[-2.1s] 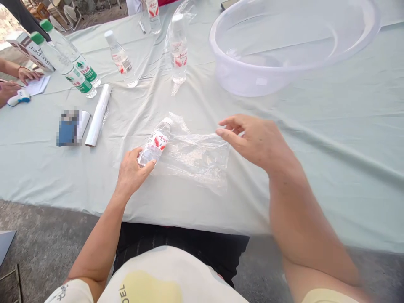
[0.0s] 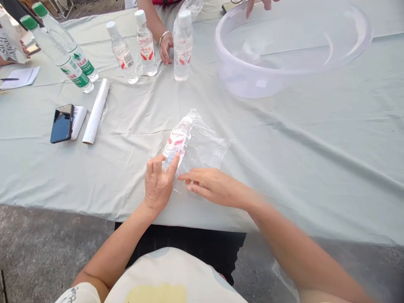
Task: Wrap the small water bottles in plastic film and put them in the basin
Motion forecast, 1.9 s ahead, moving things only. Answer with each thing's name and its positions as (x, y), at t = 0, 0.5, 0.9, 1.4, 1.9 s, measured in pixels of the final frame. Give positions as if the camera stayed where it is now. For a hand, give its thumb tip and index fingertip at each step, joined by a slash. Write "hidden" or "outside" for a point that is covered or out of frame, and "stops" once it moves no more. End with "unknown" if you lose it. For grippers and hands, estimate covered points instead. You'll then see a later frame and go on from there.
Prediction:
small water bottle with red and white label: (177, 143) (184, 146) (189, 152) (214, 160) (231, 164)
sheet of clear plastic film: (197, 146) (202, 149) (202, 158) (216, 160) (231, 165)
left hand: (165, 167)/(176, 154) (179, 173)/(188, 162) (195, 185)/(206, 176) (197, 186)/(200, 177) (233, 198)/(208, 185)

